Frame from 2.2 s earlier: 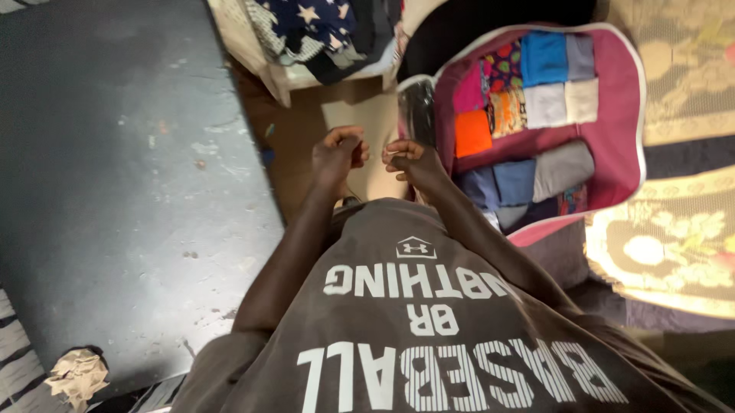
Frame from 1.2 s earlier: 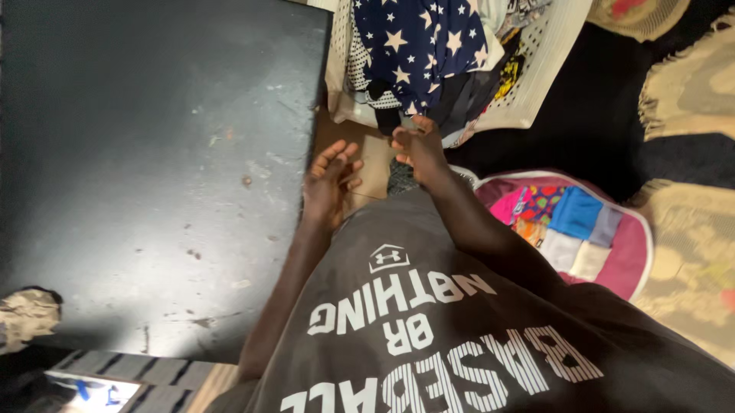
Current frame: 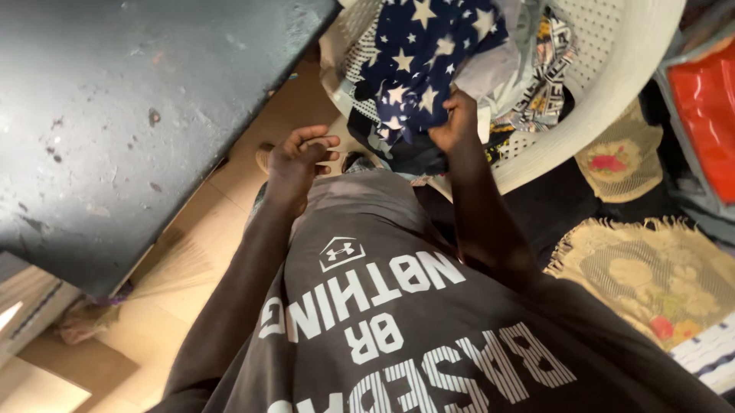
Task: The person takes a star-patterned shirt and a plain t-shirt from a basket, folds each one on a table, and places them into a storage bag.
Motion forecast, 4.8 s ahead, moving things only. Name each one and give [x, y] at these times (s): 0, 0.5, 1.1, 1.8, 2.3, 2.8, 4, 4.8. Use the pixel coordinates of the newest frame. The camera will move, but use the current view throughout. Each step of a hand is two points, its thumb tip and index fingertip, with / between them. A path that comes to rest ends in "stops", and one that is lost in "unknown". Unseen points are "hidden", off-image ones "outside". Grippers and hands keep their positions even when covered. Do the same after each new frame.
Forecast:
navy star-patterned shirt: [427, 63] [309, 88] [217, 138] [182, 159] [112, 80] [138, 77] [126, 61] [167, 74]
left hand: [323, 142]/[325, 128] [269, 180]/[273, 150] [29, 307]/outside outside outside [86, 212]/[48, 218] [6, 273]/[8, 269] [103, 222]/[45, 227]
right hand: [446, 99]/[433, 80] [288, 159]/[285, 142] [125, 128]/[134, 81] [189, 20]/[169, 13] [92, 55]/[71, 3] [181, 39]/outside outside [212, 58]/outside

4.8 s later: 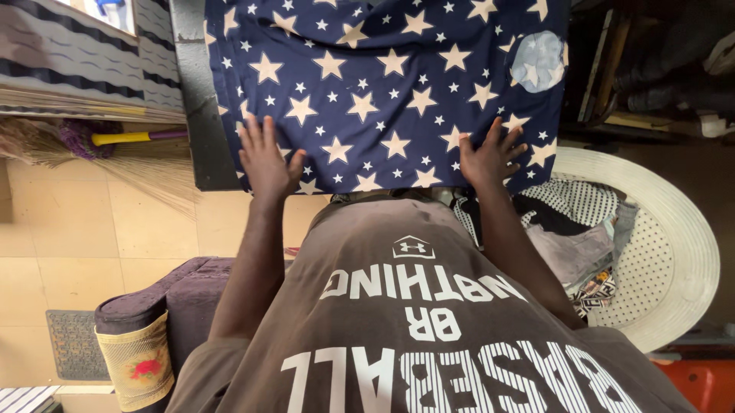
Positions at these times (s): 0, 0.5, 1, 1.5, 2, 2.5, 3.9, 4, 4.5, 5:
navy star-patterned shirt: [385, 92] [412, 98] [419, 89] [404, 72] [409, 58] [400, 22] [405, 68] [403, 76] [401, 96] [399, 101]
left hand: [298, 153]/[261, 120] [353, 168]/[337, 162] [392, 109]/[384, 67] [374, 108]/[347, 69] [375, 84]/[344, 45] outside [314, 154]/[297, 150] [309, 157]/[297, 156] [305, 188]/[294, 185] [298, 203]/[306, 186]
right hand: [464, 137]/[502, 120] [488, 92]/[531, 71] [430, 143]/[438, 104] [424, 33]/outside [450, 82]/[482, 49] outside [484, 152]/[510, 138] [489, 156]/[506, 149] [497, 173]/[515, 165] [499, 184]/[503, 178]

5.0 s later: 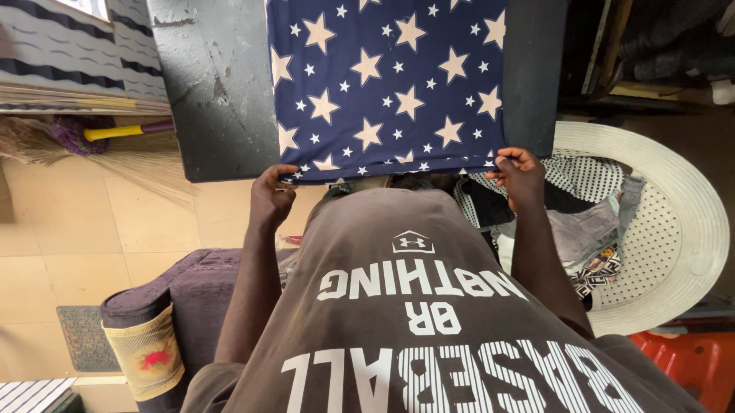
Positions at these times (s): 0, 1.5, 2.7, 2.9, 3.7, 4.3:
navy star-patterned shirt: [388, 75] [392, 56] [392, 61] [391, 64] stops
left hand: [289, 187]/[295, 170] [281, 126]/[279, 126] [281, 96]/[277, 93] [282, 98]/[275, 92] [347, 143]/[319, 96] [305, 123]/[274, 100]
right hand: [497, 159]/[502, 152] [507, 121]/[513, 118] [515, 109]/[517, 106] [511, 106]/[514, 102] [432, 136]/[457, 94] [495, 116]/[509, 113]

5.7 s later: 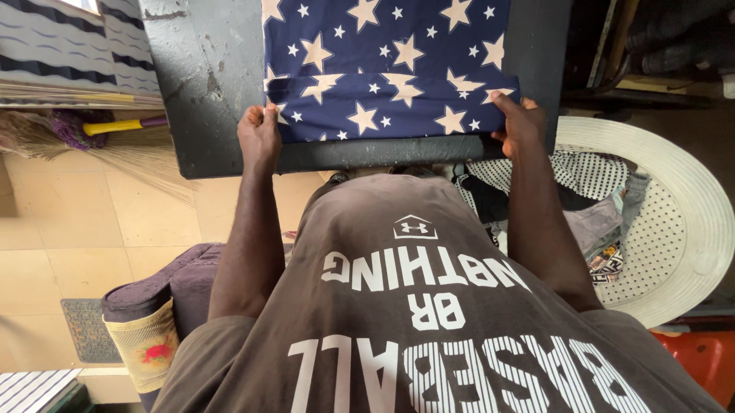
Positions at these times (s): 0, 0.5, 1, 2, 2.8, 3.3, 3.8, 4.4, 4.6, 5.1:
navy star-patterned shirt: [388, 63] [391, 73] [393, 78] [393, 59] [391, 67] [392, 70] [385, 74] [390, 72] [390, 72] [390, 46]
left hand: [271, 99]/[274, 112] [288, 133]/[275, 138] [301, 181]/[299, 163] [285, 82]/[280, 75] [294, 128]/[285, 131] [383, 149]/[368, 101] [343, 163]/[311, 104] [294, 164]/[305, 144] [290, 158]/[296, 145] [291, 88]/[284, 84]
right hand: [495, 94]/[502, 98] [501, 114]/[522, 126] [500, 163]/[499, 144] [521, 74]/[521, 63] [506, 106]/[520, 101] [392, 150]/[395, 107] [458, 146]/[479, 91] [496, 163]/[483, 137] [506, 148]/[496, 135] [495, 74]/[496, 67]

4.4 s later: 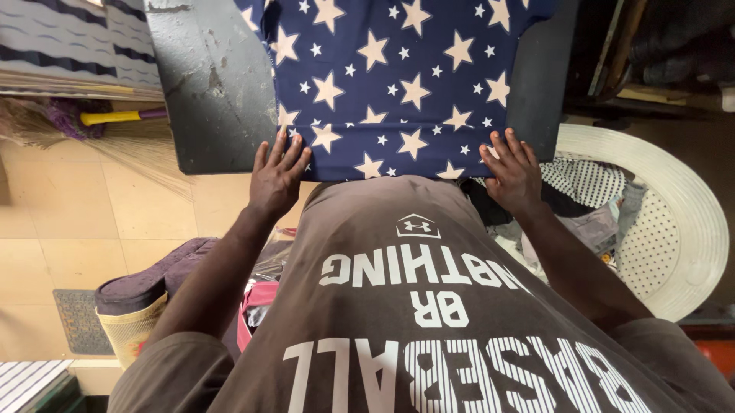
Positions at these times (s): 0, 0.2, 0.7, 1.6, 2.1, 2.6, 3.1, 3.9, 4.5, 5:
navy star-patterned shirt: [393, 80] [393, 81] [394, 54] [390, 74] [399, 80] [378, 71] [372, 70] [384, 66] [390, 80] [388, 85]
left hand: [295, 169]/[307, 149] [291, 163]/[298, 151] [294, 93]/[288, 90] [341, 133]/[310, 94] [342, 133]/[310, 101] [304, 105]/[258, 85] [280, 93]/[222, 65] [258, 14]/[254, 0] [249, 74]/[251, 57] [231, 73]/[237, 52]
right hand: [495, 174]/[484, 148] [506, 159]/[496, 146] [497, 86]/[498, 78] [447, 123]/[472, 86] [448, 135]/[472, 96] [443, 126]/[455, 91] [438, 121]/[453, 90] outside [512, 65]/[502, 42] [516, 76]/[506, 58]

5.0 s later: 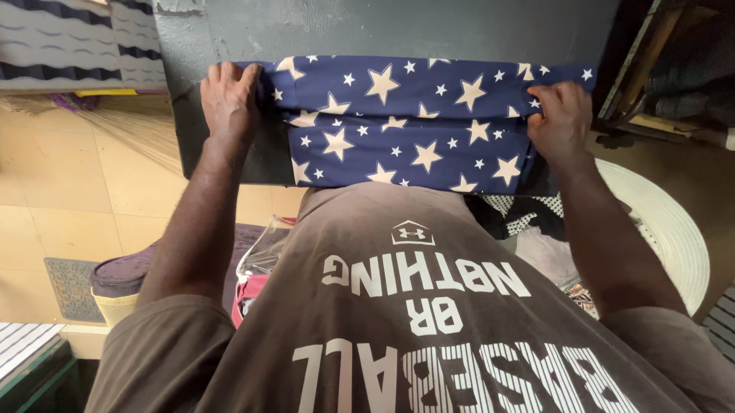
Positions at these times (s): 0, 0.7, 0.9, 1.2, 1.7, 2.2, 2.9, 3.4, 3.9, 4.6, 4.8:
navy star-patterned shirt: [409, 118] [410, 122] [408, 121] [410, 119] [409, 121] [411, 121] [417, 95] [413, 129] [412, 136] [409, 139] [420, 146]
left hand: [249, 89]/[256, 69] [228, 91]/[214, 65] [225, 94]/[205, 51] [325, 92]/[307, 45] [324, 95]/[299, 47] [316, 99]/[309, 73] [290, 64]/[295, 64] [303, 159]/[307, 152] [322, 178]/[318, 144] [317, 165]/[342, 142] [321, 156]/[335, 142]
right hand: [538, 117]/[531, 99] [558, 113]/[553, 92] [558, 117]/[555, 85] [529, 95]/[544, 59] [507, 88]/[515, 62] [514, 83]/[522, 72] [540, 92]/[545, 77] [538, 158]/[533, 142] [524, 173]/[523, 147] [511, 162]/[498, 143] [536, 161]/[524, 147]

